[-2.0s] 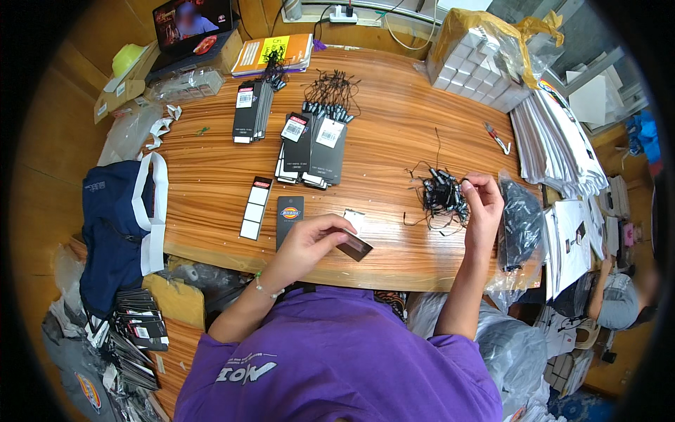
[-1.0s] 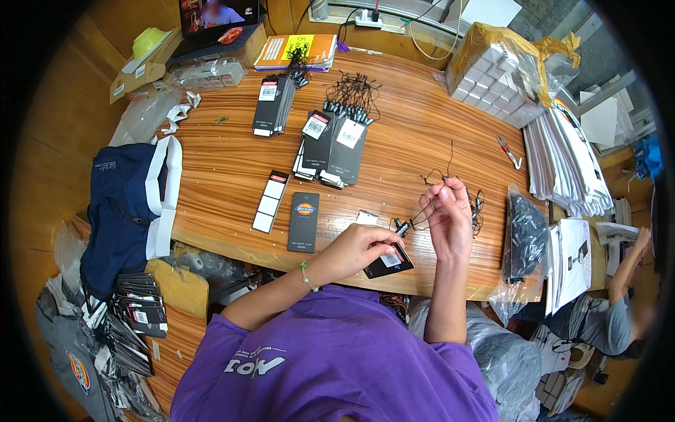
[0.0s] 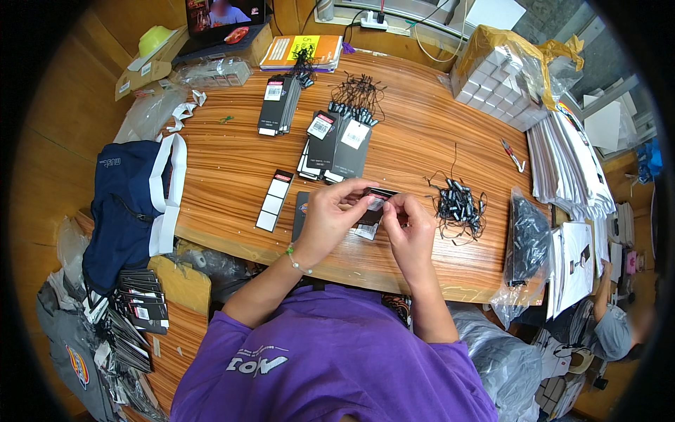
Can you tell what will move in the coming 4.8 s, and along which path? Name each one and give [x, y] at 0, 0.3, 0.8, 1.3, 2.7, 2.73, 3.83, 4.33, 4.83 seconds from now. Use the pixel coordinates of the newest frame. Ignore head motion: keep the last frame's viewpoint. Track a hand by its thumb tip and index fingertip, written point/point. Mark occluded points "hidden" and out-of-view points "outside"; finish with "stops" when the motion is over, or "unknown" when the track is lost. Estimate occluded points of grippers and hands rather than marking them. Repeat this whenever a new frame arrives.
black hang tag with barcode: [371, 209] [370, 209] [375, 206] [377, 213] [420, 240] [412, 242] [382, 238] [380, 235] [384, 239]
black string with plastic seal: [399, 216] [400, 218] [399, 213] [402, 209] [437, 228] [433, 231] [392, 218] [390, 212] [401, 213]
narrow tag with white panels: [274, 200] [274, 200] [274, 200] [274, 200] [274, 200] [273, 205] [352, 217] [371, 215] [365, 223]
left hand: [372, 200]/[376, 186] [372, 202]/[377, 188] [377, 209]/[382, 193] [379, 210]/[384, 196] [276, 195]/[277, 169] [277, 196]/[278, 169] [362, 217]/[362, 205] [368, 222]/[371, 212] [368, 233]/[378, 228]
right hand: [386, 207]/[390, 208] [387, 204]/[391, 207] [392, 201]/[400, 199] [390, 204]/[402, 196] [474, 213]/[469, 209] [474, 214]/[470, 210] [380, 214]/[390, 203] [385, 211]/[389, 196] [429, 188]/[421, 189]

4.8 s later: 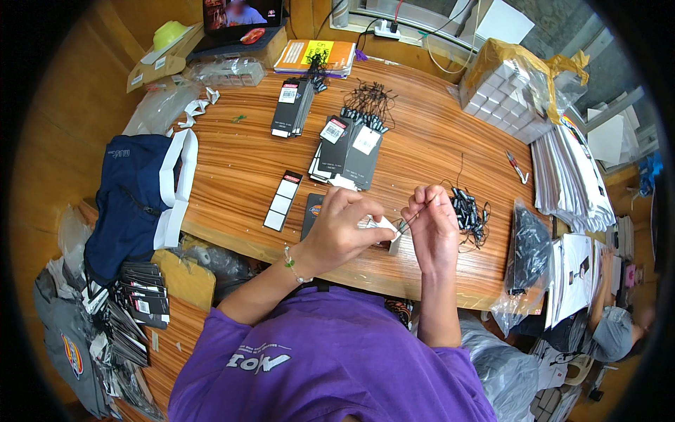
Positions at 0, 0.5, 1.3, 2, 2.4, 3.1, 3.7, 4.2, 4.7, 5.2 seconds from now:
black hang tag with barcode: [393, 243] [376, 223] [381, 224] [357, 212] [361, 228] [365, 219] [367, 231] [365, 227] [363, 234] [359, 236]
black string with plastic seal: [410, 217] [406, 209] [403, 207] [392, 218] [372, 211] [379, 201] [380, 218] stops
narrow tag with white panels: [378, 225] [390, 173] [369, 180] [354, 207] hidden hidden hidden hidden hidden hidden
left hand: [378, 236]/[388, 231] [385, 214]/[396, 193] [372, 204]/[383, 190] [355, 192]/[353, 167] [365, 201]/[362, 181] [373, 203]/[373, 188] [373, 216]/[369, 205] [371, 210]/[361, 197] [371, 213]/[360, 203] [374, 211]/[366, 200]
right hand: [438, 195]/[431, 196] [447, 188]/[437, 188] [434, 196]/[430, 197] [416, 206]/[412, 206] [378, 211]/[382, 204] [386, 201]/[399, 198] [384, 218]/[396, 207] [391, 215]/[388, 208] [384, 218]/[387, 215] [390, 212]/[385, 204]

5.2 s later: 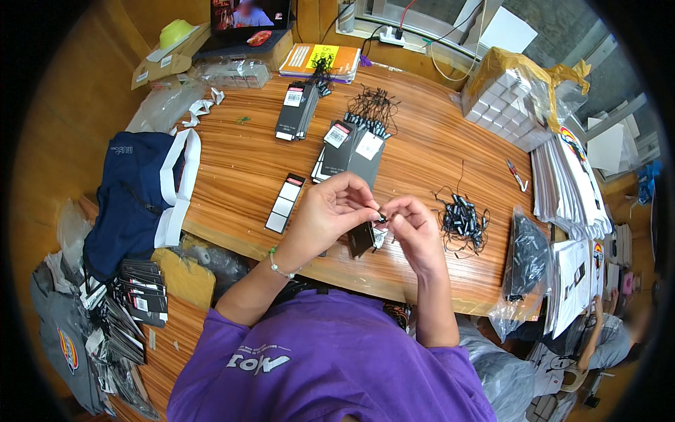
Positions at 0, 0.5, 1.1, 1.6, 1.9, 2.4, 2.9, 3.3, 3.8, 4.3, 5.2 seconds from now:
black hang tag with barcode: [361, 239] [386, 237] [376, 222] [367, 236] [368, 220] [378, 214] [360, 223] [364, 228] [353, 218] [359, 238] [350, 171]
black string with plastic seal: [382, 217] [406, 186] [413, 185] [406, 190] [410, 190] [403, 196] [397, 195] [401, 199] [395, 203] [407, 205] [395, 130]
narrow tag with white panels: hidden [376, 229] [391, 208] [384, 209] [379, 210] [368, 231] [357, 252] [371, 221] [357, 214] [346, 207] [331, 198]
left hand: [377, 215]/[369, 204] [391, 245]/[378, 209] [370, 213]/[374, 204] [365, 217]/[370, 211] [360, 216]/[358, 210] [353, 212]/[356, 206] [382, 233]/[369, 194] [380, 235]/[370, 208] [375, 227]/[371, 201] [382, 251]/[378, 229] [362, 154]/[362, 143]
right hand: [392, 217]/[387, 209] [408, 193]/[392, 201] [416, 193]/[398, 195] [405, 198]/[389, 204] [409, 198]/[390, 204] [398, 202]/[387, 200] [398, 203]/[380, 201] [402, 200]/[384, 193] [408, 198]/[391, 194] [424, 193]/[410, 197] [432, 102]/[417, 104]

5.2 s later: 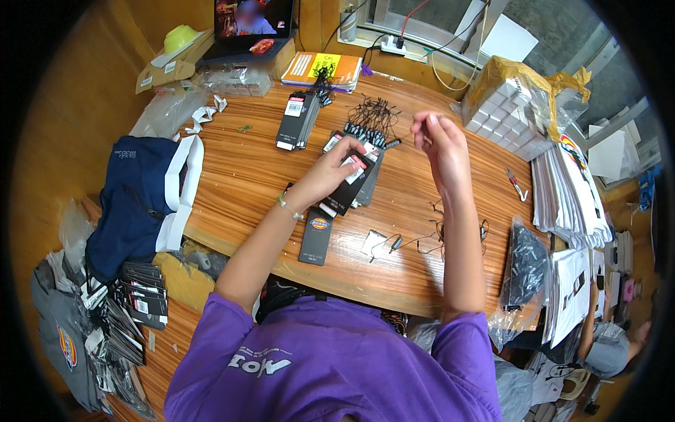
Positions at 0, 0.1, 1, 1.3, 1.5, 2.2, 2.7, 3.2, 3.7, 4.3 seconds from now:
black hang tag with barcode: [349, 181] [354, 175] [361, 173] stops
black string with plastic seal: [392, 143] [393, 132] [381, 139] stops
black hang tag with barcode: [315, 236] [315, 236] [315, 236] [315, 236] [315, 236] [309, 232] [335, 262] [356, 268] [372, 284] [361, 239]
black string with plastic seal: [395, 244] [395, 244] [395, 244] [395, 244] [395, 244] [395, 244] [397, 245] [399, 245] [389, 247] [411, 238]
small white barcode sticker: [374, 245] [374, 245] [374, 245] [374, 245] [374, 245] [399, 244] [403, 252] hidden hidden hidden
left hand: [361, 166]/[362, 154] [366, 160]/[366, 148] [317, 234]/[311, 198] [315, 247]/[315, 204] [316, 245]/[322, 204] [310, 223]/[309, 209] [334, 254]/[334, 236] [352, 257]/[364, 241] [376, 271]/[389, 262] [357, 229]/[364, 213]
right hand: [430, 114]/[415, 117] [430, 93]/[415, 95] [384, 95]/[391, 92] [381, 229]/[387, 218] [375, 246]/[386, 235] [409, 248]/[409, 245] [384, 241]/[388, 236] [402, 236]/[405, 237] [392, 238]/[397, 230] [423, 221]/[422, 216]

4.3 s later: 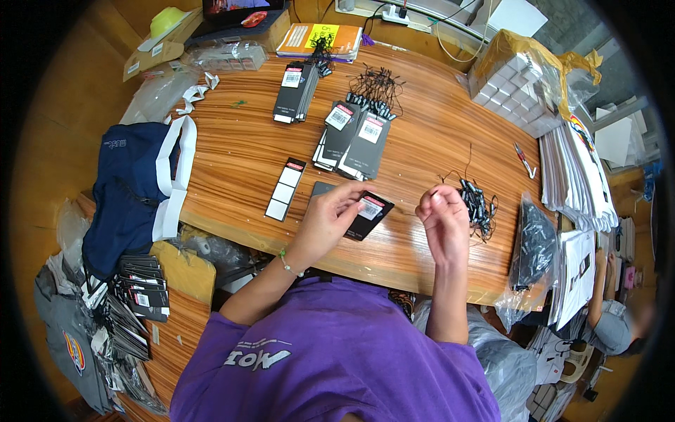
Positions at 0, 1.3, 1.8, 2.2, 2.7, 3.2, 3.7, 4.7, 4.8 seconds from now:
black hang tag with barcode: [367, 215] [363, 202] [376, 203] [376, 199] [376, 195] [375, 202] [381, 207] [397, 237] [397, 235]
black string with plastic seal: [422, 214] [388, 206] [392, 210] [392, 209] [393, 206] [393, 210] [392, 213] [386, 231] [384, 229]
left hand: [363, 205]/[371, 187] [361, 202]/[368, 187] [371, 208]/[380, 195] [373, 202]/[383, 188] [374, 200]/[383, 184] [376, 203]/[384, 188] [375, 209]/[386, 197] [291, 176]/[292, 157] [291, 175]/[292, 158]
right hand: [434, 196]/[433, 190] [380, 200]/[381, 204] [387, 206]/[390, 206] [388, 199]/[389, 203] [389, 196]/[389, 201] [398, 193]/[404, 188] [399, 200]/[396, 202] [415, 212]/[414, 207] [411, 213]/[410, 209]

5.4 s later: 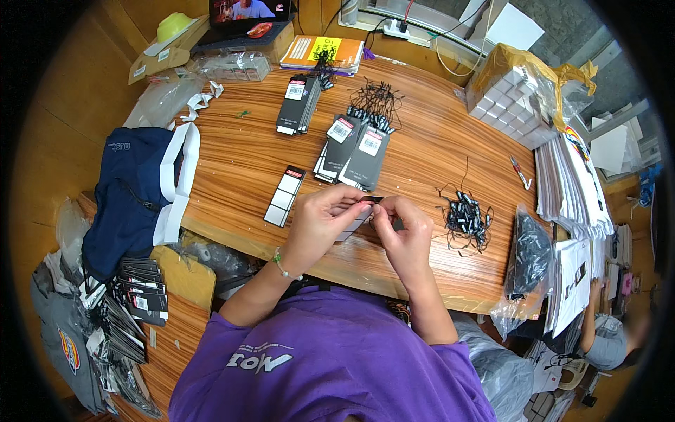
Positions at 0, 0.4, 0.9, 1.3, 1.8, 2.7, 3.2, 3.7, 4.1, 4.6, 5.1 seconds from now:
black hang tag with barcode: [395, 224] [392, 219] [385, 225] [383, 245] [365, 225] [353, 203] [368, 230] [370, 235] [359, 236] [360, 236] [366, 226]
black string with plastic seal: [380, 220] [378, 205] [395, 202] [394, 216] [386, 211] [390, 211] [369, 207] [370, 214] [369, 218] [371, 210] [408, 178]
narrow tag with white panels: [356, 218] [357, 210] [346, 203] [359, 219] [361, 215] [365, 206] hidden hidden hidden hidden hidden
left hand: [363, 207]/[364, 196] [366, 213]/[369, 201] [364, 214]/[368, 208] [371, 224]/[373, 213] [375, 226]/[379, 207] [360, 207]/[358, 196] [362, 210]/[363, 198] [360, 215]/[366, 205] [363, 216]/[369, 209] [363, 212]/[368, 202] [375, 222]/[372, 192]
right hand: [378, 209]/[380, 211] [380, 199]/[389, 200] [421, 187]/[415, 190] [439, 176]/[429, 178] [432, 187]/[423, 187] [417, 197]/[416, 187] [380, 215]/[386, 202] [376, 218]/[384, 208] [375, 222]/[382, 216] [382, 213]/[374, 208] [405, 183]/[390, 188]

